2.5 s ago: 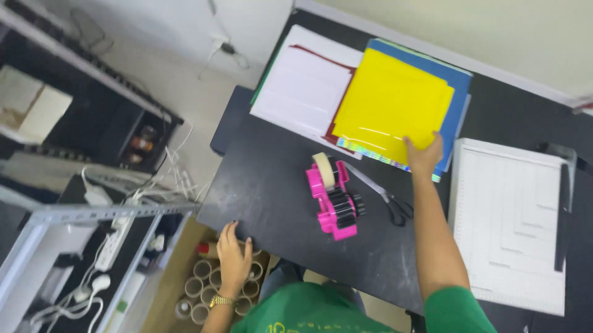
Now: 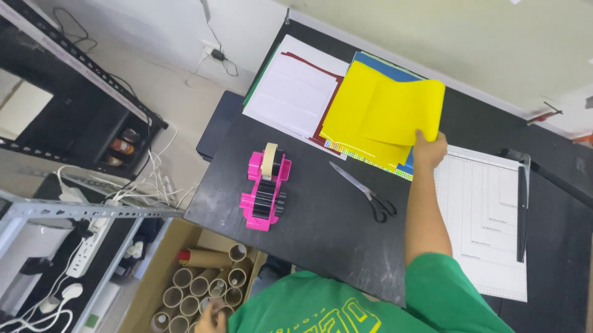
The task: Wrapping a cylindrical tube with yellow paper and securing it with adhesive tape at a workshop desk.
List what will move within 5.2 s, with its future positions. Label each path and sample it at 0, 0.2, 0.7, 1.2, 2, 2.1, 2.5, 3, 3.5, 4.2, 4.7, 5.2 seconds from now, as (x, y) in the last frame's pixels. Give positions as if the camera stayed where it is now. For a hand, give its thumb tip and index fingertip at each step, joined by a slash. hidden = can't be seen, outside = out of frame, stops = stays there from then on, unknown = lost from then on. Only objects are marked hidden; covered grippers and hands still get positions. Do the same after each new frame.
small yellow glossy sheet: (406, 111) (418, 113) (334, 231) (332, 236) (329, 240) (329, 240) (326, 242) (341, 237) (332, 239) (340, 242) stops
left hand: (220, 306)/(221, 290) (236, 265)/(243, 251) (330, 254)/(336, 237) (329, 258)/(329, 252) (328, 257)/(328, 258) (330, 256)/(327, 260) (329, 256)/(328, 259) (332, 249)/(332, 250) (329, 249)/(327, 255) (332, 243)/(332, 244) (332, 241)/(332, 239) (339, 252)/(331, 242)
right hand: (419, 130)/(430, 131) (413, 149)/(427, 139) (349, 264)/(347, 245) (336, 268)/(335, 255) (333, 268)/(338, 258) (336, 267)/(338, 257) (337, 264)/(338, 253) (341, 262)/(343, 255) (339, 256)/(339, 246) (340, 254)/(343, 246) (339, 249)/(341, 243) (343, 244)/(341, 236)

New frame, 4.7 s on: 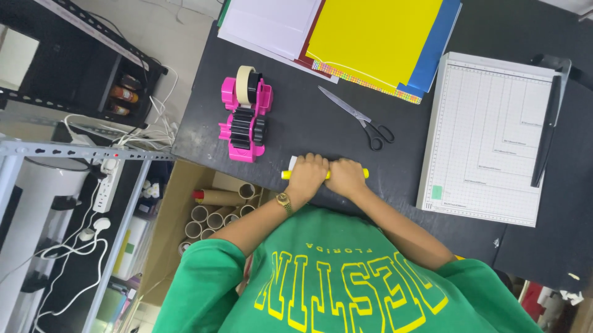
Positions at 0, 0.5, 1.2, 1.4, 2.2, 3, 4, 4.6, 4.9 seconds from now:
small yellow glossy sheet: (326, 173) (327, 175) (321, 172) (327, 164) (326, 173) (335, 195) (248, 194) (220, 200) (230, 189)
pink tape dispenser: (245, 115) (245, 115) (245, 115) (245, 115) (245, 115) (245, 115) (245, 115) (270, 111) (266, 106)
left hand: (318, 170)/(318, 169) (324, 181)/(317, 173) (319, 167)/(317, 171) (332, 175)/(327, 177) (336, 164)/(332, 166) (348, 202)/(349, 207) (251, 191)/(258, 192) (220, 195)/(227, 194) (235, 187)/(240, 189)
right hand: (327, 179)/(329, 174) (330, 174)/(328, 165) (328, 179)/(330, 175) (348, 144)/(351, 103) (306, 167)/(320, 176) (321, 140)/(331, 157) (276, 126)/(279, 108) (290, 98)/(294, 108) (294, 88)/(302, 85)

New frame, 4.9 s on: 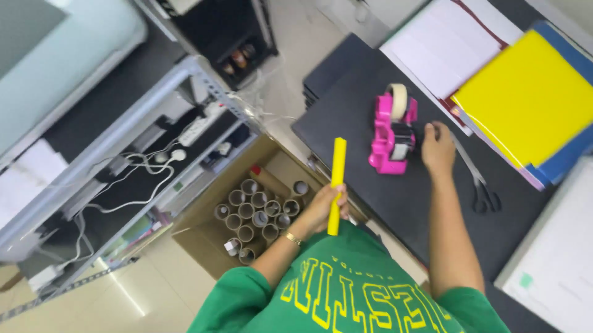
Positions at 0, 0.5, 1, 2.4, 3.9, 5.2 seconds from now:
small yellow glossy sheet: (336, 187) (343, 181) (362, 160) (403, 158) (426, 170) (436, 224)
piece of masking tape: (399, 152) (400, 152) (387, 166) (415, 178) (426, 175) (430, 219)
left hand: (343, 188)/(345, 191) (349, 181)/(352, 181) (373, 168)/(372, 158) (414, 168)/(405, 154) (436, 180)/(429, 166) (431, 261)/(449, 251)
right hand: (429, 127)/(433, 128) (408, 158)/(412, 157) (392, 165)/(395, 164) (423, 186)/(423, 187) (423, 182)/(439, 176) (445, 234)/(422, 215)

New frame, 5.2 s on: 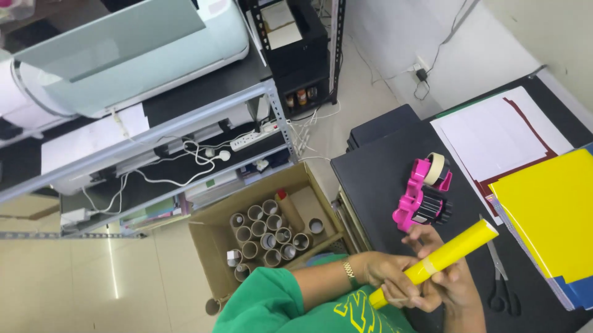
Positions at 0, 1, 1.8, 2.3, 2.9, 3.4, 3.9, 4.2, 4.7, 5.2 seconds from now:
small yellow glossy sheet: (432, 265) outside outside outside hidden hidden hidden hidden hidden hidden
large yellow glossy sheet: (551, 215) (551, 215) (551, 215) (551, 215) (551, 215) (551, 215) (551, 215) (552, 207) (577, 205) (483, 308)
piece of masking tape: (429, 267) outside hidden hidden hidden hidden hidden hidden hidden hidden
piece of masking tape: hidden (408, 322) hidden hidden outside outside outside outside outside (527, 284)
left hand: (417, 297)/(438, 297) (423, 323)/(433, 326) unknown
right hand: (438, 277)/(421, 255) outside outside outside outside outside outside outside outside (553, 328)/(523, 286)

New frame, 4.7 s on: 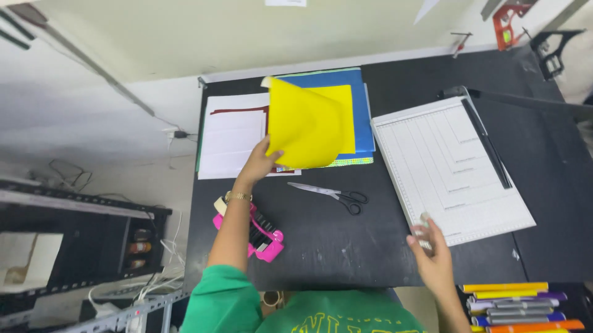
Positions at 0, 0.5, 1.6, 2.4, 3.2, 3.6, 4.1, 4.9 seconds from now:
large yellow glossy sheet: (304, 125) (344, 253) (365, 244) (355, 247) (353, 250) (361, 252) (350, 247) (355, 253)
piece of masking tape: (424, 218) (341, 200) (349, 245) (358, 243) (351, 243) (351, 242) (346, 245) (345, 244)
left hand: (283, 148)/(285, 134) (291, 257)/(293, 255) (356, 277)/(346, 256) (363, 268)/(364, 266) (357, 279)/(356, 264) (356, 270)/(358, 268) stops
right hand: (412, 238)/(424, 216) (370, 212)/(347, 197) (363, 275)/(350, 244) (372, 274)/(361, 242) (371, 278)/(354, 244) (366, 279)/(353, 242) (366, 273)/(350, 241) (367, 274)/(350, 240)

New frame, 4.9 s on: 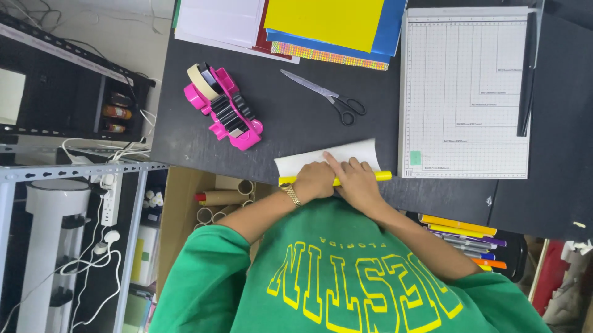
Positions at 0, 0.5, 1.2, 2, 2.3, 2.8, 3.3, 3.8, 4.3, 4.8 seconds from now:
large yellow glossy sheet: (332, 166) (337, 169) (339, 167) (352, 161) (347, 161) (341, 146) (340, 164) (346, 155) (343, 166) (346, 151)
piece of masking tape: (324, 154) (337, 144) (345, 132) (339, 128) (333, 122) (404, 72) (326, 124) (412, 82) (381, 86) (392, 74)
left hand: (328, 183)/(328, 180) (335, 175)/(335, 175) (338, 164)/(339, 164) (348, 174)/(339, 156) (348, 174)/(341, 160) (344, 156)/(342, 138) (343, 161)/(342, 153) (359, 169)/(355, 175) (356, 183)/(347, 184) (348, 166)/(345, 149)
right hand: (337, 187)/(331, 151) (340, 184)/(340, 145) (343, 175)/(347, 134) (349, 162)/(345, 127) (346, 166)/(338, 122) (348, 150)/(404, 75) (312, 168)/(328, 118) (360, 129)/(407, 74) (378, 138)/(371, 86) (385, 123)/(389, 71)

